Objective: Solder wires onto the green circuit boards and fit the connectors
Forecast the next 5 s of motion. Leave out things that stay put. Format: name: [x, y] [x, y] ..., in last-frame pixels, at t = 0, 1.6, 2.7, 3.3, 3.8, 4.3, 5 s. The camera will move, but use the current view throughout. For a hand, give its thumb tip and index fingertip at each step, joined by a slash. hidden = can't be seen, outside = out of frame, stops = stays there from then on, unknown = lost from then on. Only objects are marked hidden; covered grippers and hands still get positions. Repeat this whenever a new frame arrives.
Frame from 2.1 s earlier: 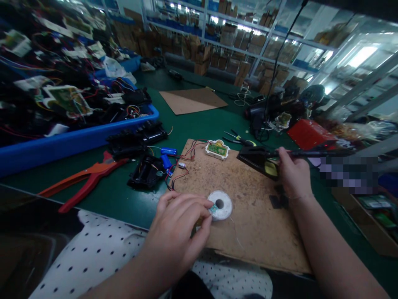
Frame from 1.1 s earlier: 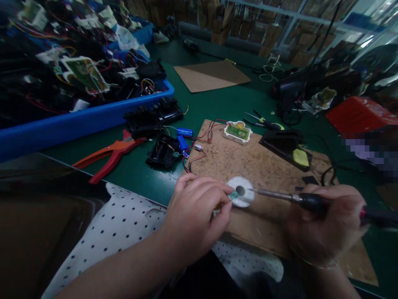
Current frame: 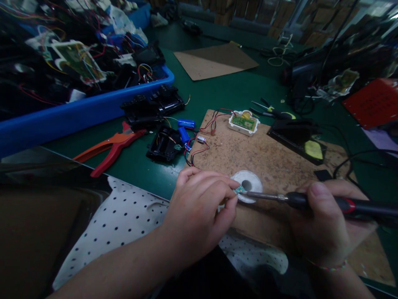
black and red soldering iron: [305, 201] [306, 201] [316, 178] [277, 177] [276, 179] [273, 178] [272, 177]
white-framed circuit module with wires: hidden hidden hidden [218, 204] [205, 205] [205, 205] [212, 213]
left hand: [232, 196]/[233, 203] [232, 196]/[233, 203] [232, 196]/[233, 203] [233, 198]/[234, 195] [189, 193]/[195, 186] [189, 194]/[191, 199] [211, 185]/[210, 187]
right hand: [306, 184]/[305, 199] [313, 184]/[312, 197] [317, 182]/[312, 170] [243, 192]/[264, 156] [242, 192]/[261, 158] stops

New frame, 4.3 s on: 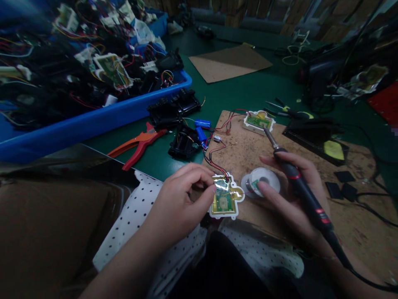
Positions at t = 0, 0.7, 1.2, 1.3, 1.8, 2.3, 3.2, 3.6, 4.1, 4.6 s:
black and red soldering iron: [292, 174] [292, 174] [291, 174] [290, 174] [292, 173] [293, 172] [359, 179] [335, 197] [324, 196] [321, 196]
white-framed circuit module with wires: [225, 199] [231, 192] stops
left hand: [210, 188]/[213, 192] [231, 180]/[230, 181] [246, 187]/[244, 188] [245, 188]/[243, 190] [247, 190]/[247, 191] [251, 191]/[250, 195] [248, 193]/[248, 198] stops
right hand: [260, 187]/[279, 156] [259, 188]/[278, 157] [260, 188]/[278, 157] [261, 188]/[278, 157] [261, 187]/[278, 156] [262, 186]/[279, 157] outside/[352, 175] [348, 183]/[338, 197] [330, 179]/[323, 196] [328, 179]/[321, 194]

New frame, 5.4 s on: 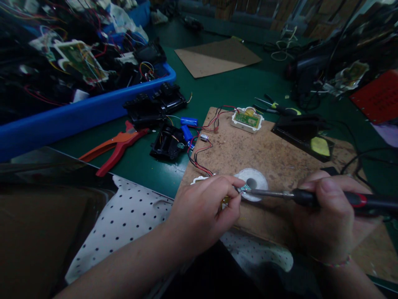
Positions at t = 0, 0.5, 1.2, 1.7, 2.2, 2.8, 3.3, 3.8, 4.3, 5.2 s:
black and red soldering iron: [309, 198] [321, 197] [286, 179] [284, 177] [278, 177] [277, 180] [281, 176] [283, 177] [283, 177] hidden
left hand: [234, 198]/[233, 204] [233, 198]/[234, 203] [235, 197]/[235, 202] [215, 209]/[214, 193] [196, 199]/[203, 199] [209, 175]/[206, 179] [225, 183]/[227, 183] [232, 191]/[234, 194] [236, 195]/[236, 203] [233, 197]/[231, 203]
right hand: [316, 180]/[308, 195] [340, 182]/[319, 193] [249, 192]/[270, 154] [247, 192]/[269, 155] [246, 195]/[268, 156] [245, 196]/[266, 157] [247, 196]/[268, 156] [249, 191]/[267, 157] [250, 192]/[268, 157] unknown

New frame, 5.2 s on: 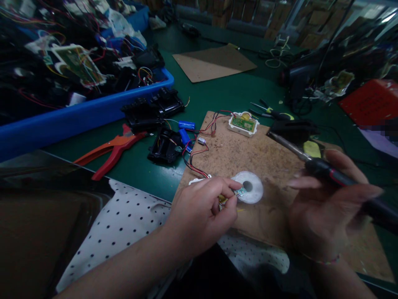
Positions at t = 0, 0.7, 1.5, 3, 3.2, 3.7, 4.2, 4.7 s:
black and red soldering iron: hidden [307, 200] [300, 199] [312, 183] [283, 183] [281, 180] stops
left hand: [230, 200]/[228, 206] [229, 199]/[228, 206] [230, 198]/[229, 206] [230, 199]/[228, 206] [231, 200]/[229, 207] [226, 201]/[229, 195] [209, 188]/[211, 184] [211, 187]/[212, 185]

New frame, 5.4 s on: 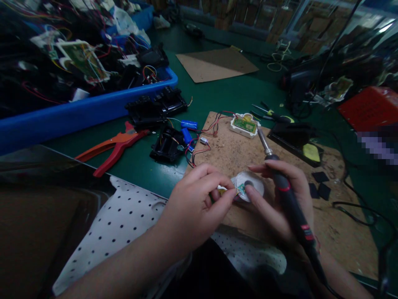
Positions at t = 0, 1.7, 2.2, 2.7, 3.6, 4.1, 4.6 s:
black and red soldering iron: [281, 181] [304, 203] [303, 203] [302, 203] [322, 201] outside [338, 135]
left hand: [230, 192]/[234, 194] [232, 195]/[230, 201] [232, 196]/[230, 203] [232, 196]/[230, 203] [232, 196]/[231, 203] stops
right hand: [249, 192]/[267, 163] [312, 189]/[303, 200] unknown

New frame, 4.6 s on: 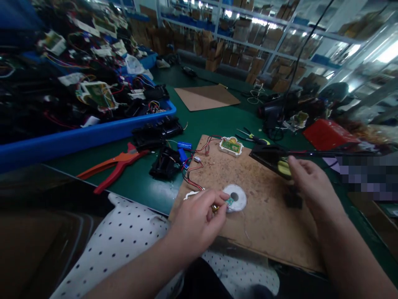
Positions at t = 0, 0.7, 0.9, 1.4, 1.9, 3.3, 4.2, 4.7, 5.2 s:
small green circuit board: [229, 201] [230, 198] [229, 198] [224, 195] [202, 179] [218, 187] [223, 178] [225, 182] [224, 187]
black heat-shrink sleeve: hidden hidden hidden hidden hidden [251, 147] [238, 175] [235, 180] [231, 186]
left hand: [222, 207]/[223, 212] [220, 207]/[224, 207] [219, 207]/[224, 207] [217, 202]/[220, 210] [200, 192]/[199, 196] [215, 195]/[213, 203] [219, 176]/[219, 186] [218, 181]/[219, 190] [217, 186]/[219, 196]
right hand: [287, 158]/[286, 165] [240, 204]/[235, 189] [237, 205]/[232, 195] [228, 199]/[226, 200] [271, 202]/[266, 198] [249, 148]/[243, 152] [238, 181]/[230, 177] [234, 188]/[227, 183] [229, 194]/[225, 192]

